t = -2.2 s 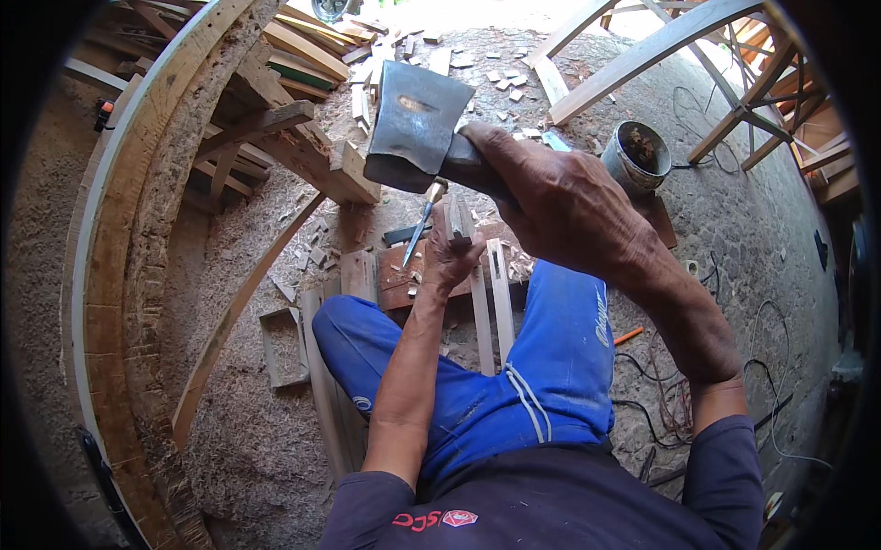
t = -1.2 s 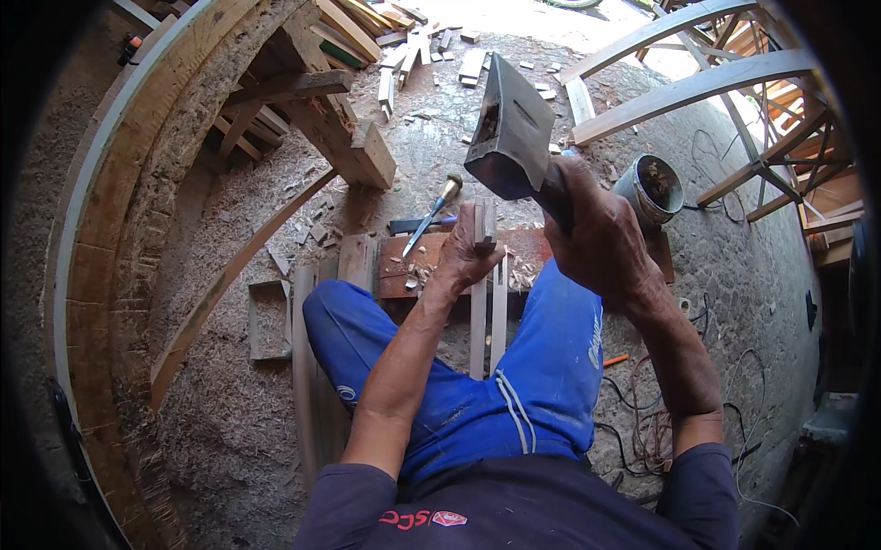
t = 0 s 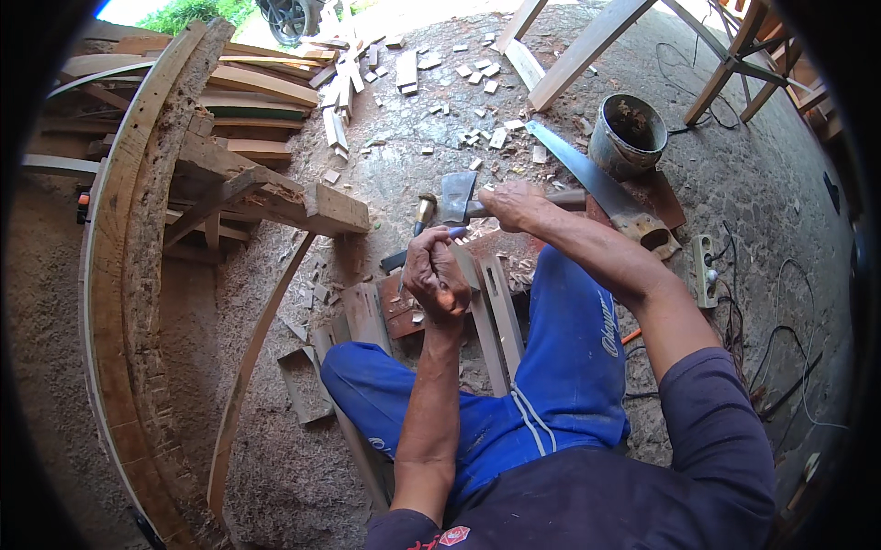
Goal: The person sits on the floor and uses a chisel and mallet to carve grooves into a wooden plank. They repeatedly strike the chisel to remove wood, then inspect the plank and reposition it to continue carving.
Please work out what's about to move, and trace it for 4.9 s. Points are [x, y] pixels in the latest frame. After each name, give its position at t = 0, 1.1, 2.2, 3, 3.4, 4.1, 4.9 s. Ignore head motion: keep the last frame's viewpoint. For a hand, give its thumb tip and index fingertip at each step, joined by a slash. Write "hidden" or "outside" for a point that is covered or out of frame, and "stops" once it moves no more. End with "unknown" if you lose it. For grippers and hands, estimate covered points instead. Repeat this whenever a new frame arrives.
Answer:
hatchet with dark handle: [471, 203] [533, 197] stops
curved wooden rail with crosspieces: [487, 344] [530, 401] [534, 440] [493, 443] [488, 439] [477, 416] [466, 389]
left hand: [436, 243]/[440, 230] [536, 356]/[492, 348] [536, 401]/[501, 397] [524, 470]/[488, 456] [510, 487]/[498, 493] [495, 485]/[488, 483] [485, 464]/[485, 467]
right hand: [501, 214]/[495, 204] [529, 264]/[511, 253] [509, 228]/[492, 217] [513, 238]/[495, 228] [512, 241]/[499, 220] [518, 243]/[506, 221] [502, 264]/[489, 242]

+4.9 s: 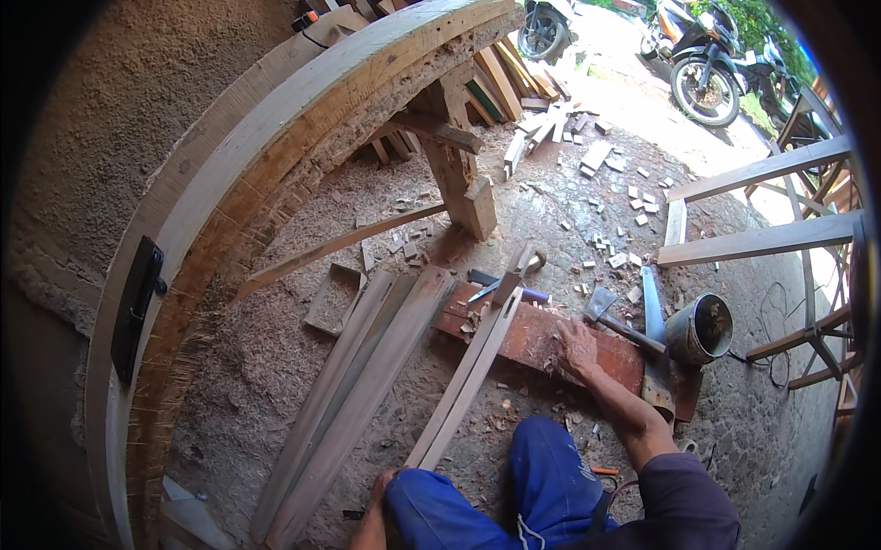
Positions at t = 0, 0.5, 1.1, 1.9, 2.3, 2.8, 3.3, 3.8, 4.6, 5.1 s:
curved wooden rail with crosspieces: [447, 406] [393, 419] [375, 426] [373, 413] [369, 395] [383, 383] [386, 391] [393, 387] [400, 406] [393, 385]
curved wooden rail with mortise slot: [458, 412] [458, 412] [458, 412] [458, 412] [458, 412] [442, 442] stops
left hand: [410, 468]/[404, 470] [385, 484]/[330, 468] [347, 523]/[309, 523] [347, 520]/[310, 518] [337, 520]/[297, 516] [345, 527]/[298, 527] [351, 532]/[304, 531] [355, 535]/[309, 537] [352, 525]/[310, 525] [348, 526]/[306, 526]
right hand: [553, 344]/[557, 323] [436, 370]/[432, 371] [412, 373]/[402, 354] [468, 347]/[451, 347] [497, 318]/[505, 318] [503, 311]/[506, 314] [502, 316]/[499, 313] [497, 309]/[495, 310] [525, 277]/[531, 245] [505, 272]/[504, 251]

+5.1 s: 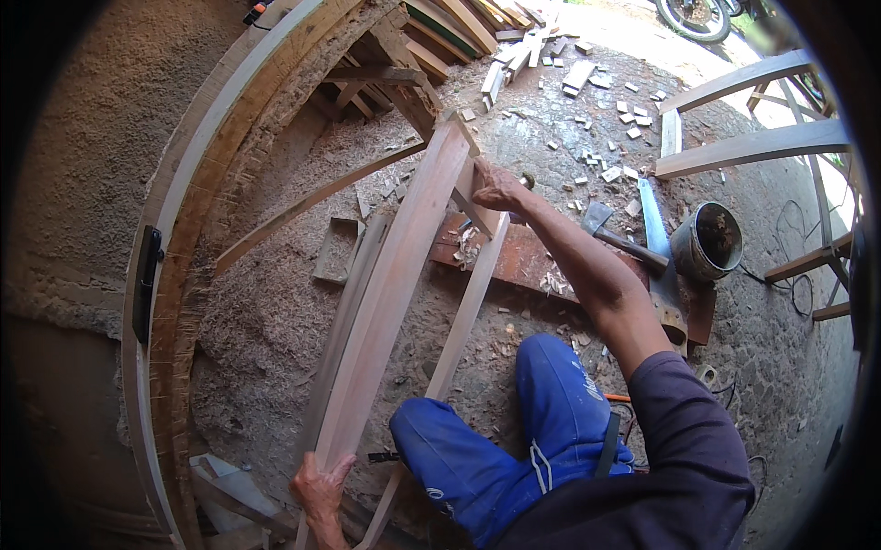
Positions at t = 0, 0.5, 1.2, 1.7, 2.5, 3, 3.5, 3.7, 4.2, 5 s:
hatchet with dark handle: [607, 234] [607, 234] [610, 230] [580, 211] [466, 149] [462, 154] [415, 205] [391, 257] [322, 426] [306, 420]
curved wooden rail with crosspieces: [379, 313] [385, 303] [396, 324] [402, 337] [396, 362] [397, 340] [371, 405] [349, 457] [354, 453] [330, 456]
left hand: [354, 459]/[317, 463] [360, 463]/[324, 468] [368, 466]/[332, 473] [374, 465]/[338, 472] [376, 461]/[342, 469] [376, 458]/[338, 451] [349, 506]/[325, 518] [335, 515]/[315, 520] outside outside
right hand: [480, 193]/[478, 174] [480, 188]/[480, 172] [622, 245]/[624, 240] [589, 240]/[596, 242] [540, 162]/[513, 146] [517, 174]/[500, 152] [473, 240]/[461, 206] [449, 287]/[410, 250] [382, 409]/[352, 390] [359, 402]/[335, 383]

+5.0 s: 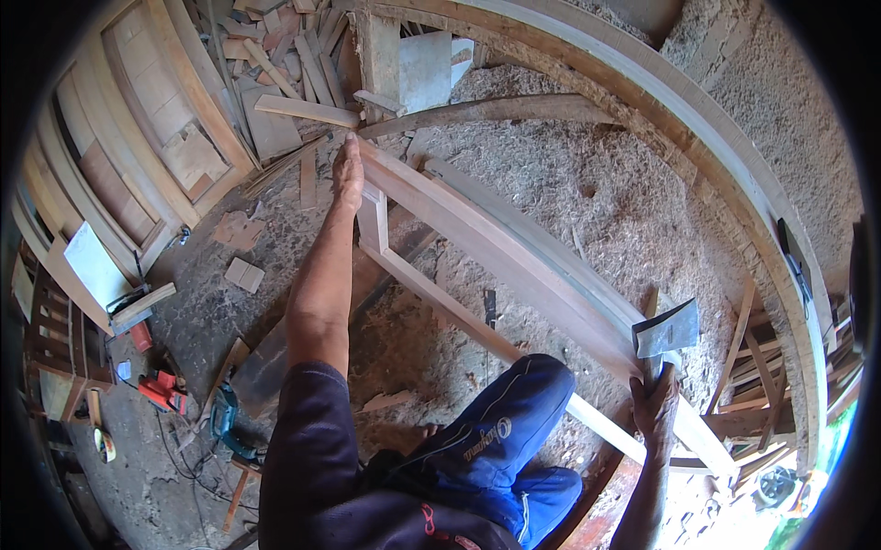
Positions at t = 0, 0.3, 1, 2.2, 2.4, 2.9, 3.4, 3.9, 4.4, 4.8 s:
hatchet with dark handle: [661, 344] [687, 317] [704, 283] [683, 354] [672, 360] [580, 184] [411, 96] [419, 89] [399, 78] [458, 185]
curved wooden rail with crosspieces: [537, 275] [544, 236] [542, 202] [508, 245] [515, 271] [499, 278] [479, 272] [479, 273] [476, 277] [513, 297]
left hand: [348, 131]/[354, 139] [394, 125]/[396, 134] [424, 114]/[430, 127] [440, 157]/[433, 157] [515, 231]/[482, 237] [488, 237]/[470, 250] [489, 242]/[469, 259] [490, 248]/[472, 260] [479, 243]/[465, 256] [469, 251]/[458, 252]
right hand: [636, 379]/[657, 363] [661, 341]/[681, 328] [688, 306]/[700, 292] [654, 366]/[672, 356] [649, 381]/[659, 365] [568, 235]/[576, 201] [400, 146]/[413, 135] [395, 160]/[408, 148] [375, 140]/[403, 129] [472, 218]/[490, 204]

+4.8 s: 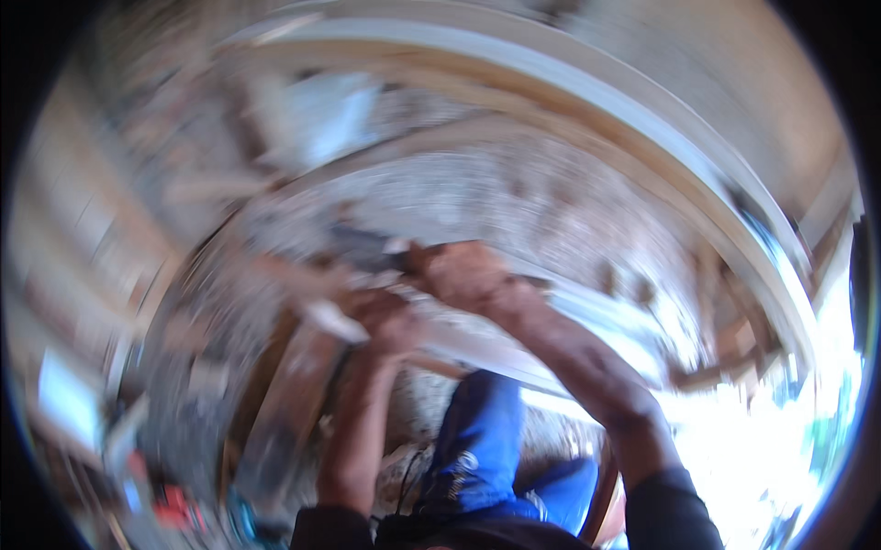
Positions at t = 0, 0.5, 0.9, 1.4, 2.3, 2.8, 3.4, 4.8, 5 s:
hatchet with dark handle: [385, 253] [693, 428] [780, 419] [773, 406] [737, 422] [730, 422] [729, 425] [729, 409] [711, 350]
curved wooden rail with crosspieces: [475, 344] [600, 386] [628, 397] [628, 393] [622, 398] [621, 400] [618, 403] [490, 370] [495, 401]
left hand: [417, 312]/[407, 316] [551, 389]/[543, 356] [595, 406]/[597, 377] [600, 403]/[601, 374] [576, 403]/[578, 376] [580, 405]/[581, 378] [576, 408]/[575, 382] [455, 327]/[442, 340] [478, 364]/[464, 374]
right hand: [410, 285]/[424, 261] [665, 440]/[674, 440] [751, 434]/[761, 435] [755, 431]/[766, 426] [723, 450]/[733, 441] [714, 454]/[721, 446] [715, 452]/[722, 445] [712, 422]/[723, 404] [694, 385]/[709, 354]

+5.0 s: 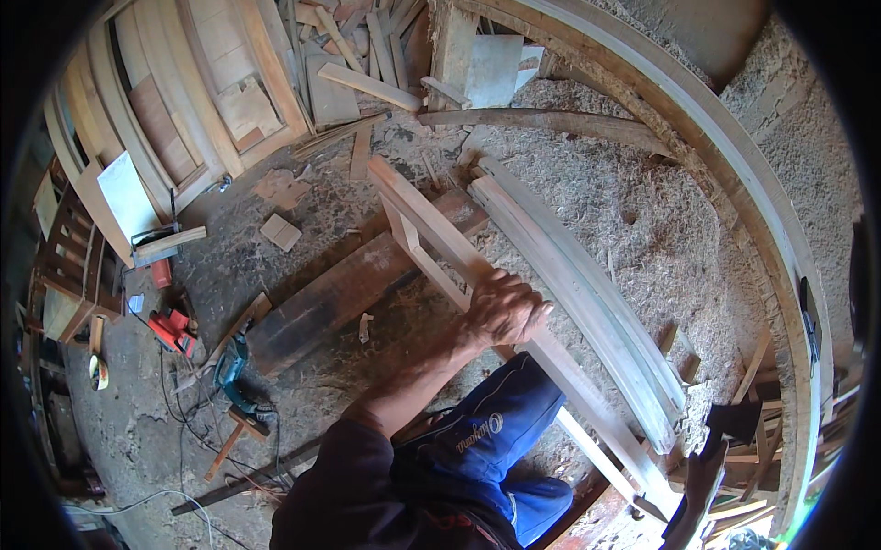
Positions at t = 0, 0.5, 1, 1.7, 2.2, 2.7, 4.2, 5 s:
hatchet with dark handle: [724, 433] [603, 257] [454, 114] [514, 17] [460, 77] [470, 189] [654, 530] [691, 530]
curved wooden rail with crosspieces: [544, 346] [531, 316] [496, 272] [499, 273] [498, 277] [492, 290] [579, 412] [621, 439]
left hand: [548, 304]/[530, 310] [539, 286]/[524, 291] [550, 294]/[527, 301] [553, 297]/[534, 303] [548, 294]/[531, 299] [528, 296]/[514, 302] [504, 275]/[487, 275] [590, 418]/[600, 390]
right hand: [695, 457]/[719, 437] [591, 299]/[605, 274] [449, 155]/[469, 146] [453, 78]/[472, 80] [437, 122]/[456, 125] [476, 222]/[493, 218] [630, 518]/[647, 523] [673, 541]/[685, 536]

